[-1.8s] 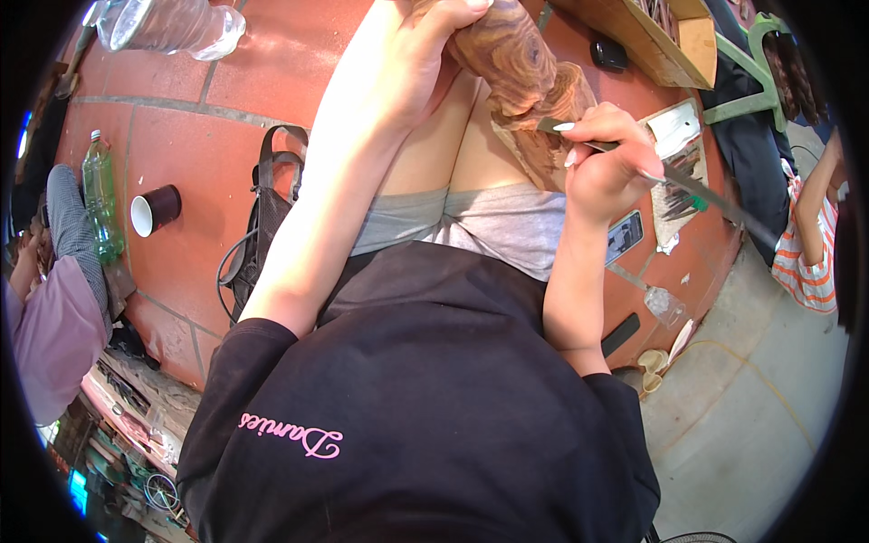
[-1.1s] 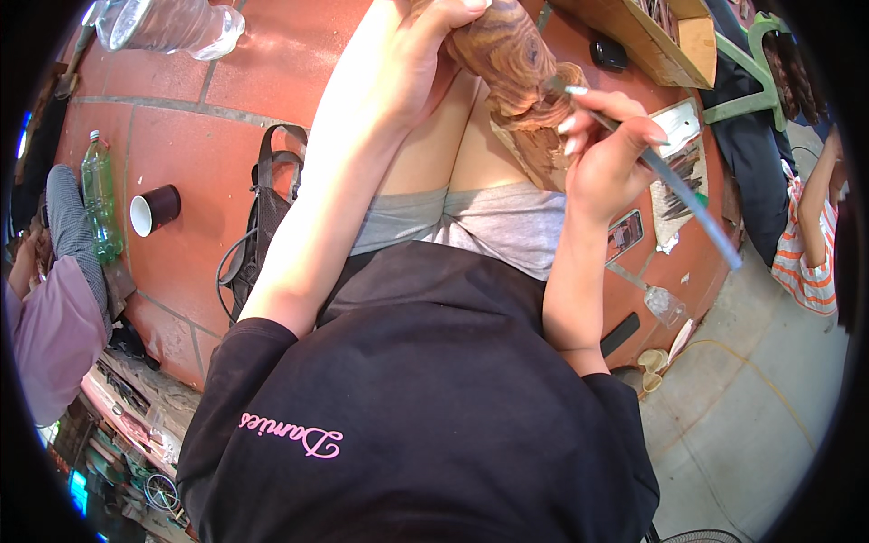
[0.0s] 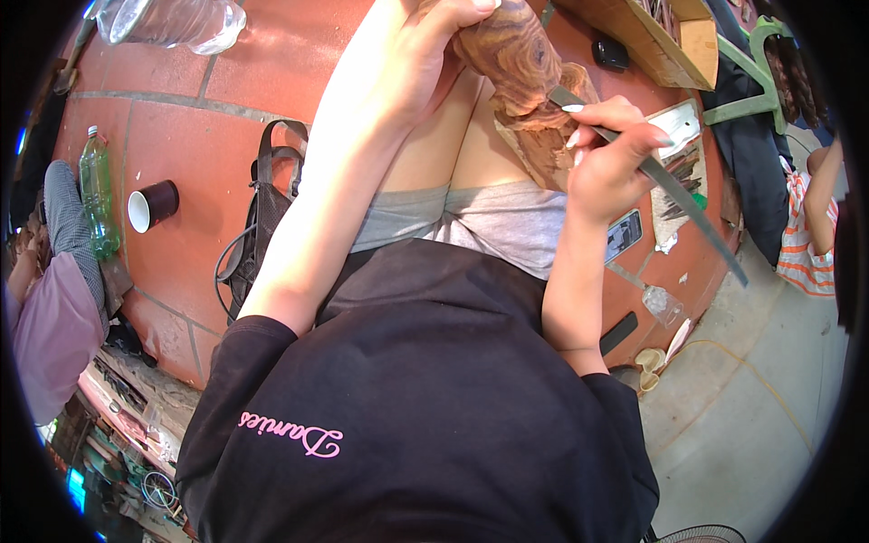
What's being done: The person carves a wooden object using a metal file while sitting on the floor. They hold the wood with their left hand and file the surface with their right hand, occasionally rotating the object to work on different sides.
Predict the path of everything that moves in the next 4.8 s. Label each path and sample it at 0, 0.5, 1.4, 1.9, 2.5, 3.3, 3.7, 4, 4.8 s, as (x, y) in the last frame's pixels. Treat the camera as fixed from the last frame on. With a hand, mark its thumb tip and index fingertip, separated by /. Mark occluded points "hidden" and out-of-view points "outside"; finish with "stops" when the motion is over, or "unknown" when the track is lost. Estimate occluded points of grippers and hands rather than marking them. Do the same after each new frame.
long flat metal file: (657, 170) (699, 162) (654, 140) (642, 124) (659, 98) (655, 104) (665, 113) stops
left hand: (491, 0)/outside outside outside outside outside outside outside outside outside
right hand: (662, 140)/(576, 119) (748, 167)/(732, 116) (710, 133)/(614, 111) (645, 105)/(613, 95) (650, 74)/(608, 82) (602, 71)/(591, 74) stops

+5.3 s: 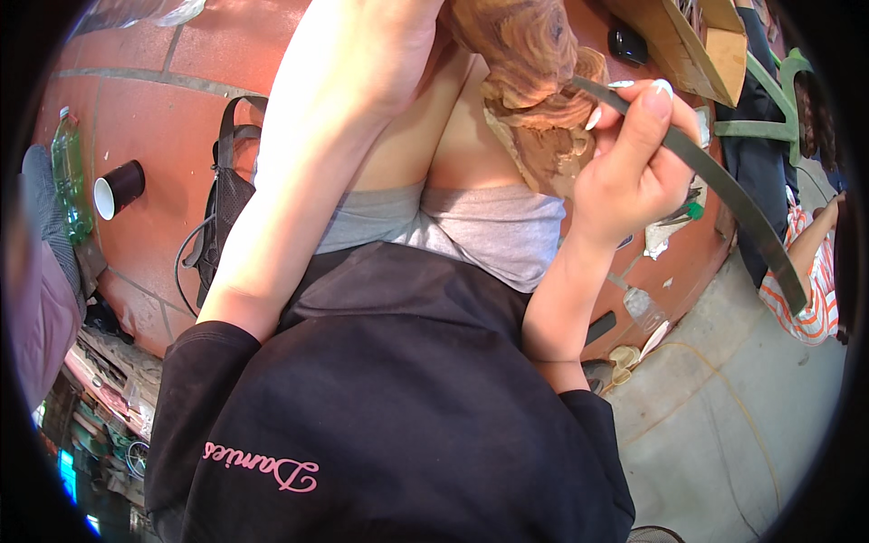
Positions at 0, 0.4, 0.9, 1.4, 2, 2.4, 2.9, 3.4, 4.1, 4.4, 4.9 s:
carved wooden statue: (527, 60) (525, 59) (524, 60) (522, 59) (520, 58) (540, 63) (517, 61) (519, 50) (505, 39) (534, 63) (542, 55)
long flat metal file: (706, 166) (689, 166) (654, 207) (653, 211) (672, 208) (685, 239) (583, 289) (585, 286) (625, 301) (655, 272) (676, 216)
left hand: outside outside outside outside outside outside outside outside outside (485, 4)/outside outside
right hand: (651, 90)/(627, 86) (643, 92)/(644, 87) (597, 102)/(614, 128) (610, 99)/(615, 133) (616, 100)/(614, 127) (685, 172)/(656, 164) (613, 260)/(617, 244) (620, 261)/(624, 246) (654, 279)/(640, 248) (660, 240)/(641, 205) (660, 181)/(634, 148)

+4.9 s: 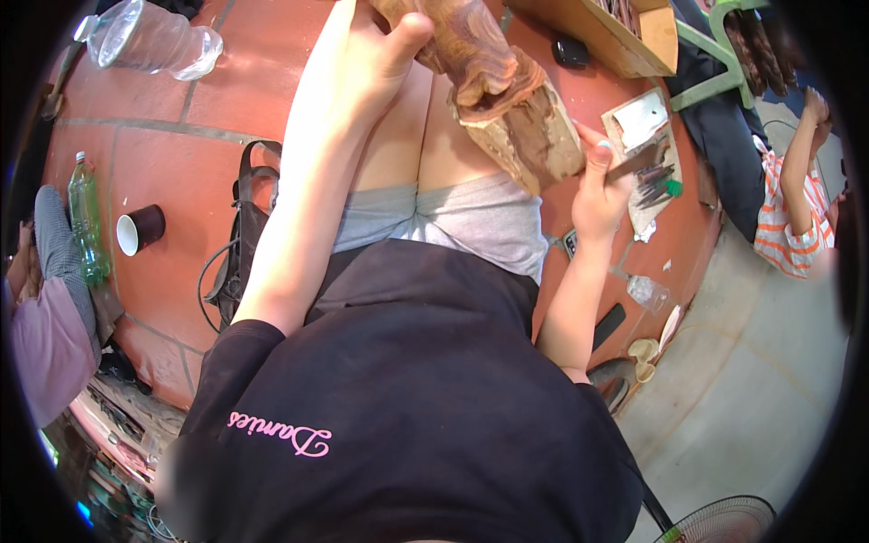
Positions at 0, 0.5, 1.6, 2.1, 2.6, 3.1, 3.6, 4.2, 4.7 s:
carved wooden statue: (482, 68) (463, 51) (483, 86) (488, 86) stops
long flat metal file: (627, 167) (625, 140) (592, 142) (588, 138) (585, 136) stops
left hand: outside outside outside (450, 29)/outside (432, 14)/outside (419, 5)/outside (436, 14)/outside (468, 58)/outside (473, 79)/outside
right hand: (602, 140)/(578, 126) (594, 126)/(572, 121) (568, 154)/(546, 174) (564, 153)/(542, 161) stops

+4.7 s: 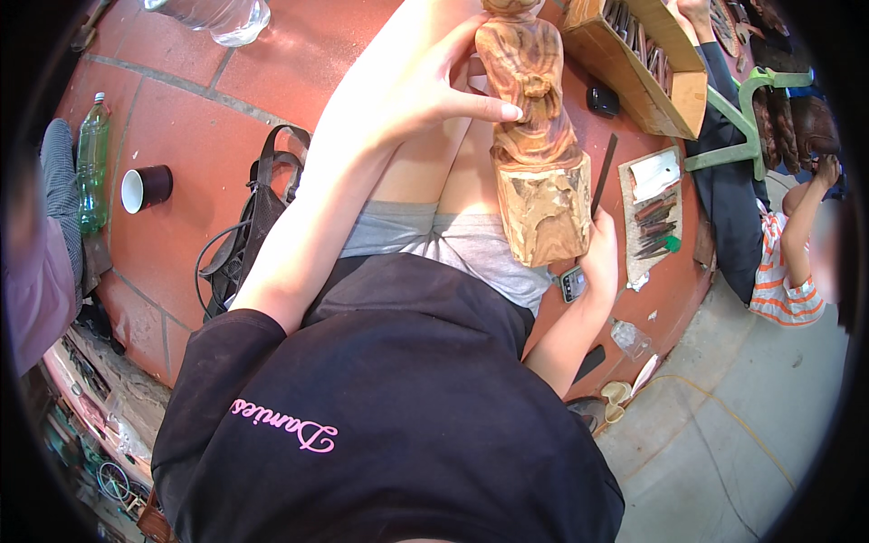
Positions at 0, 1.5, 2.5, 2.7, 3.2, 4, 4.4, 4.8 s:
long flat metal file: (602, 182) (611, 219) (610, 216) (611, 211) (618, 202) (632, 195) (629, 191) (626, 198)
right hand: (577, 200)/(560, 198) (590, 152)/(573, 152) (590, 144)/(570, 152) (598, 144)/(576, 156) (606, 137)/(577, 151) (613, 123)/(582, 129) (613, 125)/(582, 129) (610, 125)/(577, 134)

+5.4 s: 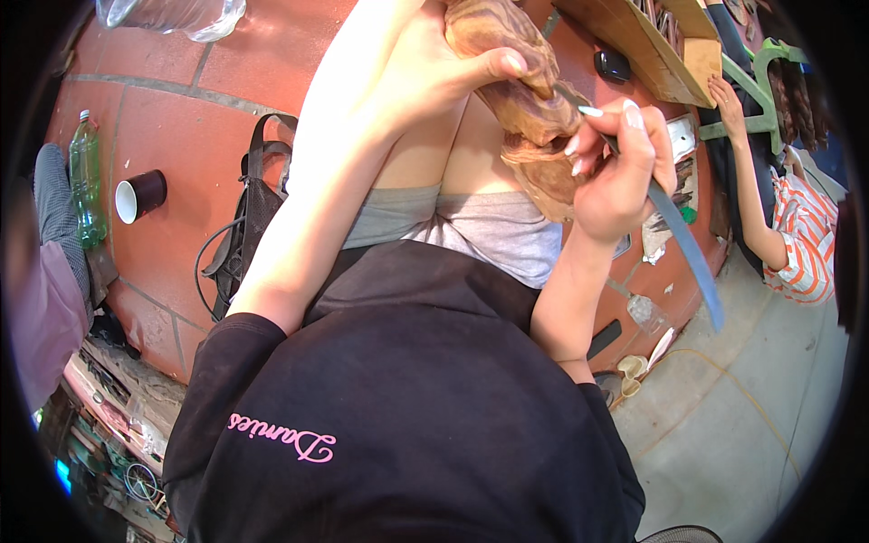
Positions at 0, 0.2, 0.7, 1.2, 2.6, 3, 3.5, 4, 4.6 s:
carved wooden statue: hidden hidden hidden (525, 92) (524, 90) (524, 92) (523, 92) (513, 105) (512, 106)
long flat metal file: (657, 195) (651, 188) (648, 191) (659, 199) (652, 201) (650, 192) (680, 192) (639, 209) (637, 224)
right hand: (633, 108)/(595, 117) (630, 102)/(591, 115) (627, 106)/(591, 119) (631, 105)/(595, 118) (621, 109)/(589, 119) (625, 107)/(592, 121) (676, 118)/(627, 130) (600, 118)/(565, 134) (588, 122)/(563, 140)

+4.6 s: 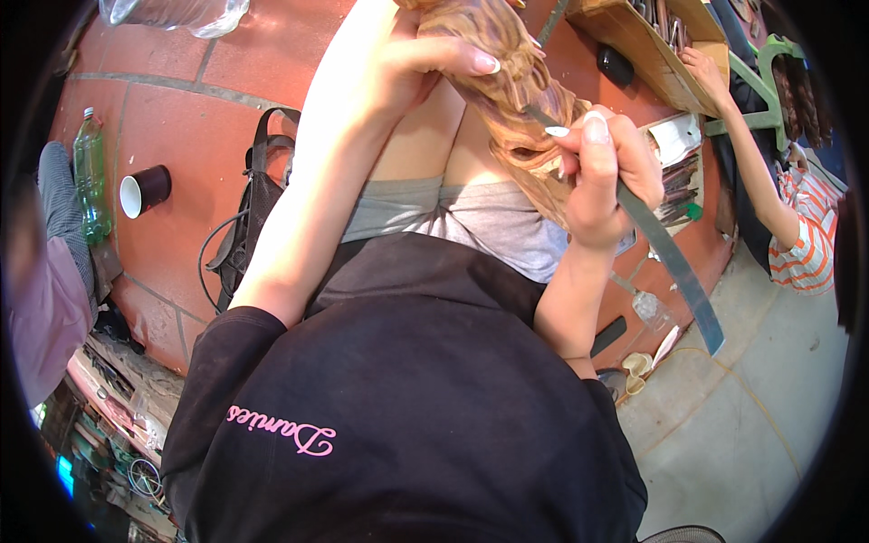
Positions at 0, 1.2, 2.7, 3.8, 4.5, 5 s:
long flat metal file: (641, 214) (640, 198) (646, 198) (640, 180) (650, 180) (642, 176)
left hand: (508, 66)/outside (491, 63)/outside (500, 60)/outside (490, 62)/outside stops
right hand: (590, 110)/(565, 129) (606, 105)/(565, 125) (592, 104)/(568, 121) (595, 93)/(565, 108) (606, 91)/(571, 111) (602, 90)/(569, 104)

